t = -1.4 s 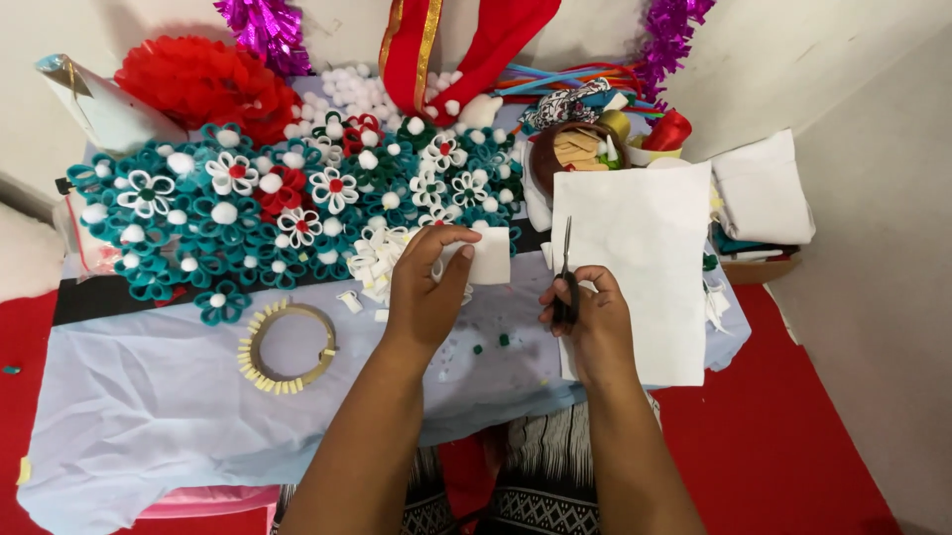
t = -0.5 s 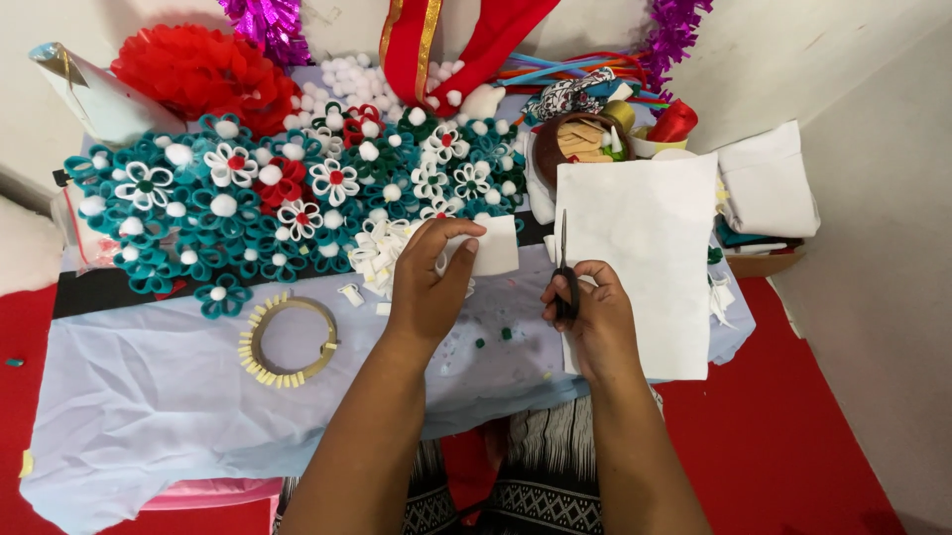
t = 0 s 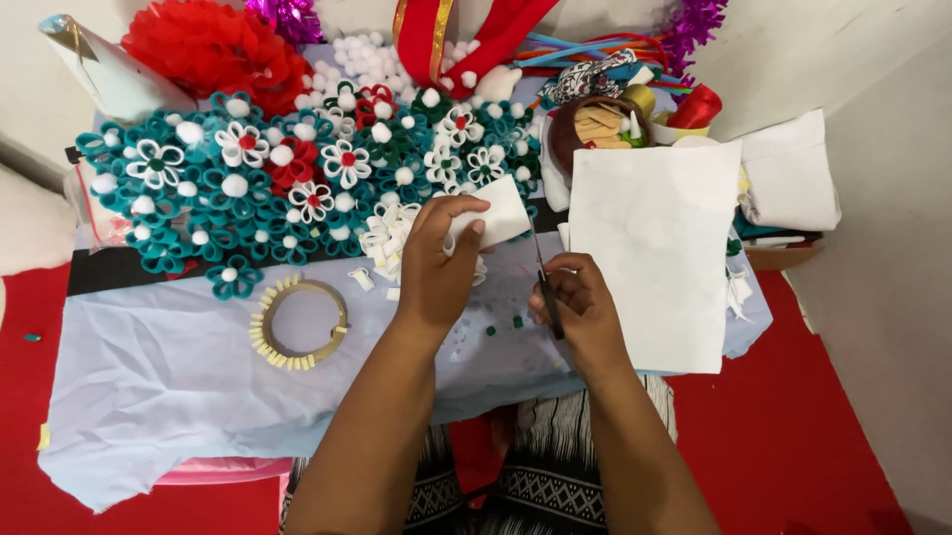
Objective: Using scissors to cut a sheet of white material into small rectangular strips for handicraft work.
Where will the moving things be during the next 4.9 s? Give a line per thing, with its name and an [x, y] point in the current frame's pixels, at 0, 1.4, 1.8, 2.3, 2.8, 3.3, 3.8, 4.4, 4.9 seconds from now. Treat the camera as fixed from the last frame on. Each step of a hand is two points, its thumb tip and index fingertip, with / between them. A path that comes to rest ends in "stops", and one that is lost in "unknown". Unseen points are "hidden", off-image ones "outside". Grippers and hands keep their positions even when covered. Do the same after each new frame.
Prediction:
left hand: [472, 219]/[488, 207] [479, 226]/[490, 196] [481, 228]/[492, 197] [495, 228]/[490, 190] [508, 235]/[504, 195] [507, 233]/[504, 195] [506, 234]/[501, 196] [525, 250]/[520, 206] [524, 250]/[520, 204]
right hand: [527, 297]/[548, 269] [518, 305]/[532, 278] [518, 306]/[532, 280] [518, 303]/[536, 274] [523, 298]/[537, 271] [522, 298]/[537, 271] [520, 299]/[536, 274] [527, 294]/[550, 238] [529, 292]/[549, 240]

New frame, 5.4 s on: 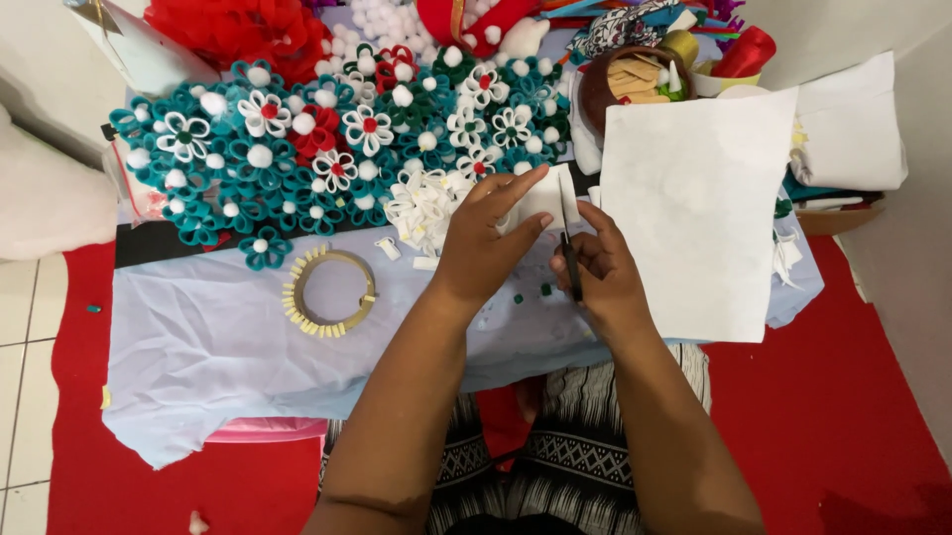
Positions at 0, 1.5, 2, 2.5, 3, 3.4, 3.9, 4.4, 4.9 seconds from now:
left hand: [546, 216]/[542, 164] [481, 182]/[499, 149] [516, 190]/[515, 157] [528, 199]/[517, 158] [536, 202]/[522, 163] [534, 203]/[519, 160] [529, 203]/[516, 162] [543, 217]/[534, 169] [557, 234]/[550, 176]
right hand: [553, 262]/[575, 207] [584, 265]/[581, 209] [553, 267]/[572, 231] [544, 274]/[556, 239] [541, 272]/[553, 239] [539, 273]/[552, 240] [539, 270]/[552, 237] [542, 268]/[563, 212] [546, 261]/[573, 203]

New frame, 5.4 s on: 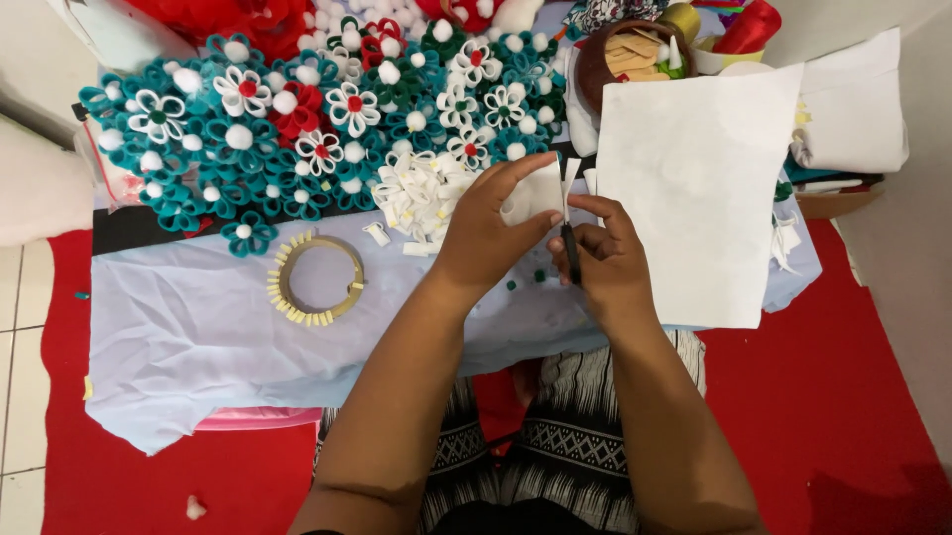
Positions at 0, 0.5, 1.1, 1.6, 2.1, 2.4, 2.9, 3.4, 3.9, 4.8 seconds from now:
left hand: [557, 217]/[553, 157] [495, 165]/[506, 131] [528, 177]/[523, 140] [544, 191]/[529, 145] [541, 188]/[526, 141] [539, 188]/[527, 141] [555, 206]/[544, 152] [552, 201]/[540, 144] [562, 219]/[554, 154] [500, 182]/[525, 137]
right hand: [548, 242]/[568, 201] [556, 252]/[561, 204] [546, 251]/[565, 214] [540, 257]/[554, 222] [539, 259]/[551, 224] [538, 257]/[550, 223] [543, 251]/[563, 203] [543, 249]/[567, 196] [547, 243]/[572, 186] [572, 232]/[583, 197]

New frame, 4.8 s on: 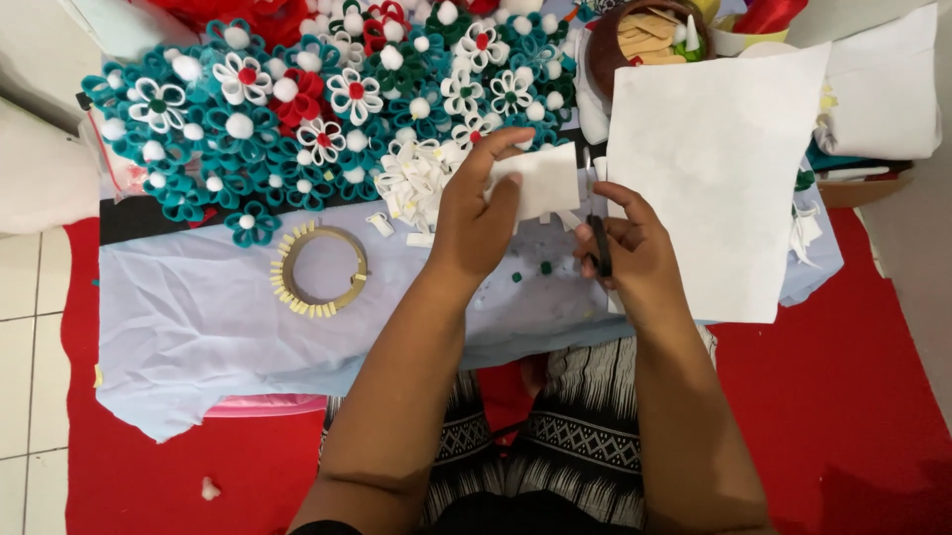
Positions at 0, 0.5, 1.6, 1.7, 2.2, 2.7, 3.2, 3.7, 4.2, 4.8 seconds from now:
left hand: [504, 176]/[531, 128] [527, 174]/[530, 147] [522, 170]/[536, 136] [532, 175]/[536, 133] [540, 182]/[535, 135] [536, 182]/[531, 134] [552, 196]/[551, 147] [550, 195]/[551, 147] [556, 209]/[561, 162] [530, 188]/[530, 131]
right hand: [579, 227]/[591, 190] [556, 245]/[565, 209] [549, 257]/[553, 217] [546, 255]/[550, 214] [552, 253]/[557, 212] [551, 253]/[555, 210] [554, 252]/[573, 191] [554, 250]/[578, 185] [562, 241]/[582, 188] [550, 263]/[555, 223]

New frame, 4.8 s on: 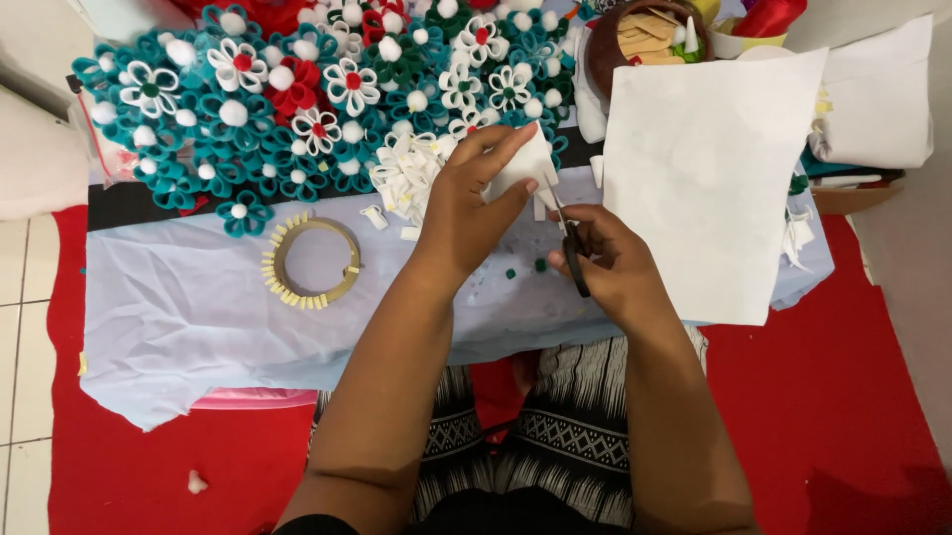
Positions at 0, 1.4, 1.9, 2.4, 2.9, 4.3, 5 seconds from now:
left hand: [532, 179]/[534, 121] [543, 185]/[540, 122] [553, 191]/[553, 128] [562, 204]/[558, 130] [557, 200]/[553, 124] [536, 166]/[526, 121] [545, 174]/[529, 121]
right hand: [550, 256]/[555, 216] [549, 251]/[557, 211] [552, 244]/[571, 181] [556, 237]/[578, 176] [553, 234]/[570, 180] [571, 235]/[574, 196] [550, 245]/[554, 207]

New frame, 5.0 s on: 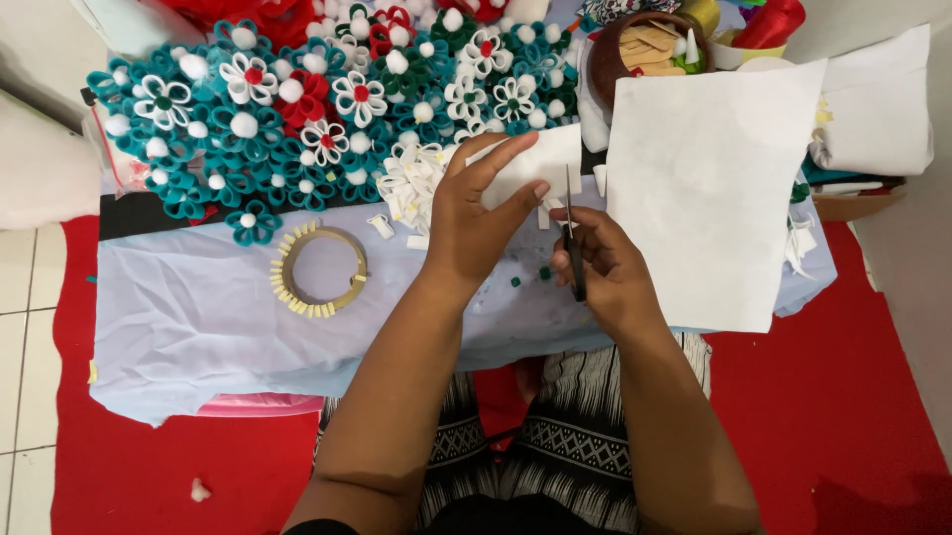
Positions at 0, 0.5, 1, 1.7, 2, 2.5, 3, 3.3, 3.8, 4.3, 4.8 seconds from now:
left hand: [547, 184]/[531, 132] [551, 186]/[533, 131] [557, 192]/[544, 138] [568, 212]/[565, 156] [568, 213]/[566, 158] [531, 178]/[546, 136] [541, 179]/[529, 129] [548, 185]/[534, 134] stops
right hand: [552, 253]/[555, 215] [555, 251]/[571, 197] [562, 244]/[590, 183] [571, 235]/[604, 176] [572, 233]/[599, 180] [562, 232]/[585, 191] [542, 251]/[548, 217] stops

